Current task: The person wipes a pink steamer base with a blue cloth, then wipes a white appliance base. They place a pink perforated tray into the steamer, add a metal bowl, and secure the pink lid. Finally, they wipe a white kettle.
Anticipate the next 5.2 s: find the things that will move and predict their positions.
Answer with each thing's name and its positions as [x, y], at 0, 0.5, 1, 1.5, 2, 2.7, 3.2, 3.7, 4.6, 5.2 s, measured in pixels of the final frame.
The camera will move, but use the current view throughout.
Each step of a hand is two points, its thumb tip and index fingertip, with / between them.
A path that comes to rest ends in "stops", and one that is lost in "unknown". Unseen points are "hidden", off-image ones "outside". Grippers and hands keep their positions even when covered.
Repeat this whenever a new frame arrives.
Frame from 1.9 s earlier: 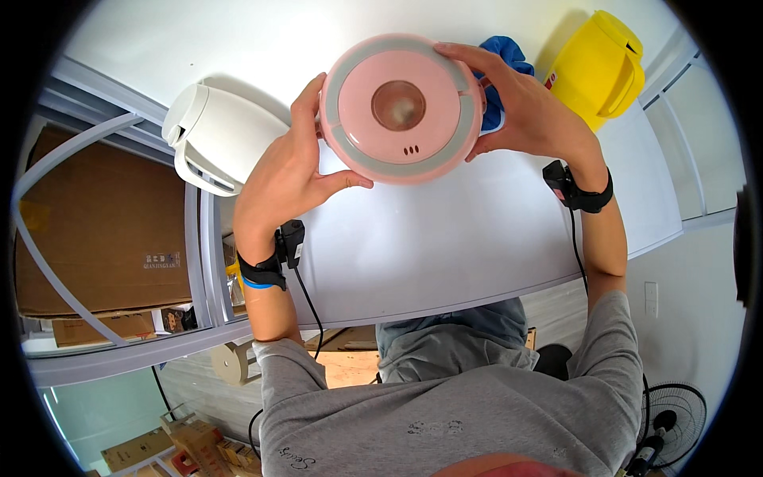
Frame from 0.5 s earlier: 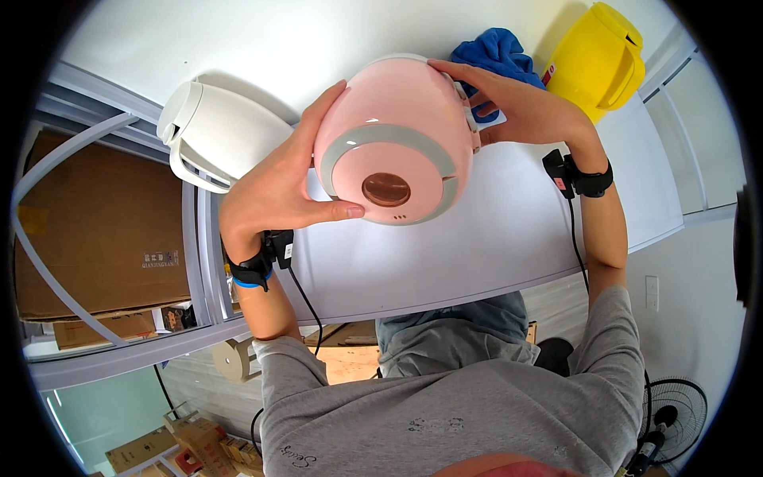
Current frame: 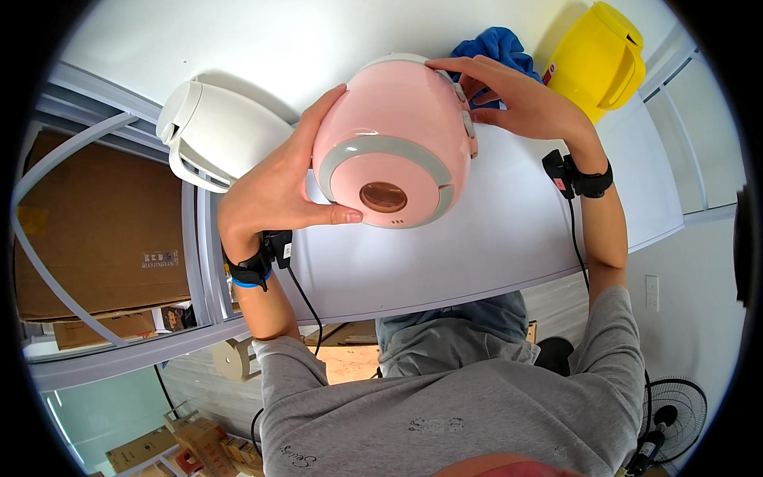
pink electric steamer with lid: [392, 141] [393, 138] [397, 131] [397, 130] [402, 130] [406, 117] [456, 120] [583, 161] [652, 138] [651, 126]
blue cloth: [496, 57] [496, 57] [496, 57] [496, 57] [496, 57] [496, 57] [496, 57] [496, 57] [500, 74] [457, 113]
right hand: [466, 114]/[430, 69] [468, 115]/[432, 67] [467, 128]/[444, 54] [471, 127]/[442, 53] [480, 140]/[454, 56] [476, 154]/[461, 82] [496, 200]/[487, 111] [604, 231]/[645, 136] [648, 142]/[662, 112] [526, 166]/[512, 107]

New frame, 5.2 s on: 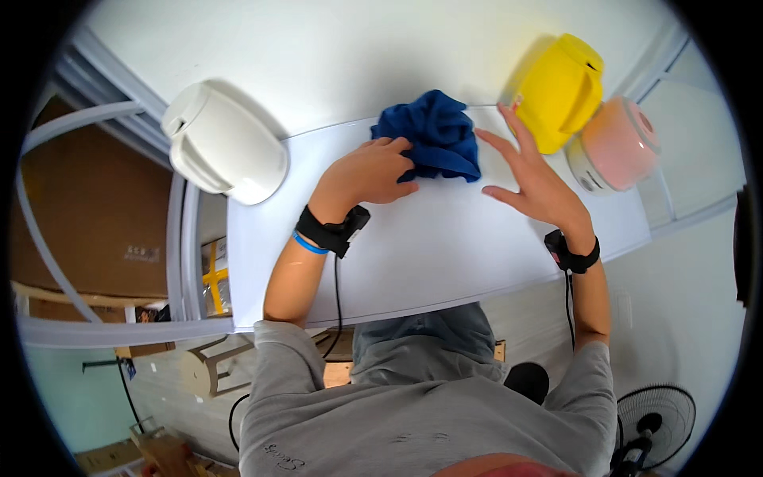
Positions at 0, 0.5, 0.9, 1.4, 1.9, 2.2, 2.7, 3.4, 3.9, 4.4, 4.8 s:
blue cloth: [429, 137] [402, 138] [402, 139] [402, 139] [417, 94] [433, 59] [428, 77] [442, 137] stops
white kettle: [225, 143] [225, 143] [226, 144] [252, 135] [330, 111] [341, 109] stops
left hand: [411, 188]/[405, 171] [343, 141]/[345, 111] [180, 113]/[165, 114] [200, 108]/[195, 95] [278, 74]/[290, 50] [292, 73]/[288, 45] [289, 71]/[283, 44] [277, 68]/[284, 53] [281, 71]/[288, 58] [284, 73]/[290, 59] [290, 71]/[287, 58]
right hand: [490, 186]/[479, 132] [410, 175]/[377, 126] [409, 175]/[378, 129] [409, 170]/[380, 129] [431, 101]/[398, 73] [439, 63]/[434, 18] [434, 81]/[419, 44] [388, 106]/[371, 52] [364, 116]/[358, 52] stops

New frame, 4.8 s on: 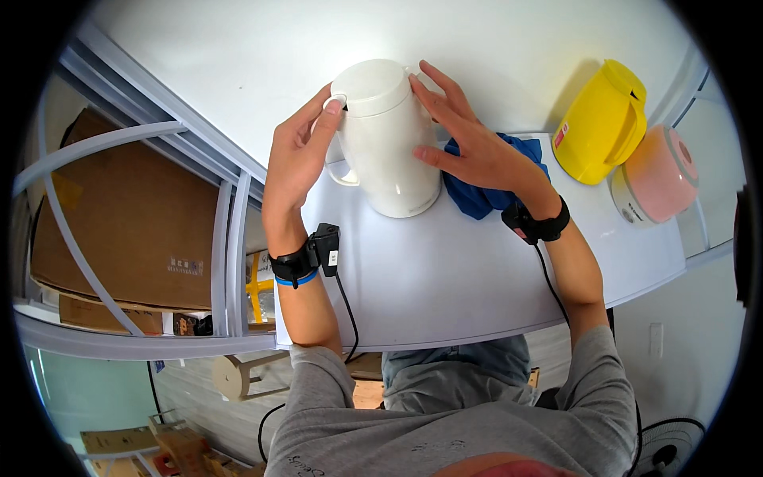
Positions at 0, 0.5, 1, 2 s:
blue cloth: [491, 175] [479, 172] [459, 97] [439, 129]
left hand: [340, 102]/[335, 85] [368, 130]/[334, 83] [375, 133]/[338, 77] [393, 166]/[345, 88]
right hand: [416, 152]/[408, 79] [487, 186]/[471, 143] [472, 117]/[451, 68] [453, 153]/[436, 67]

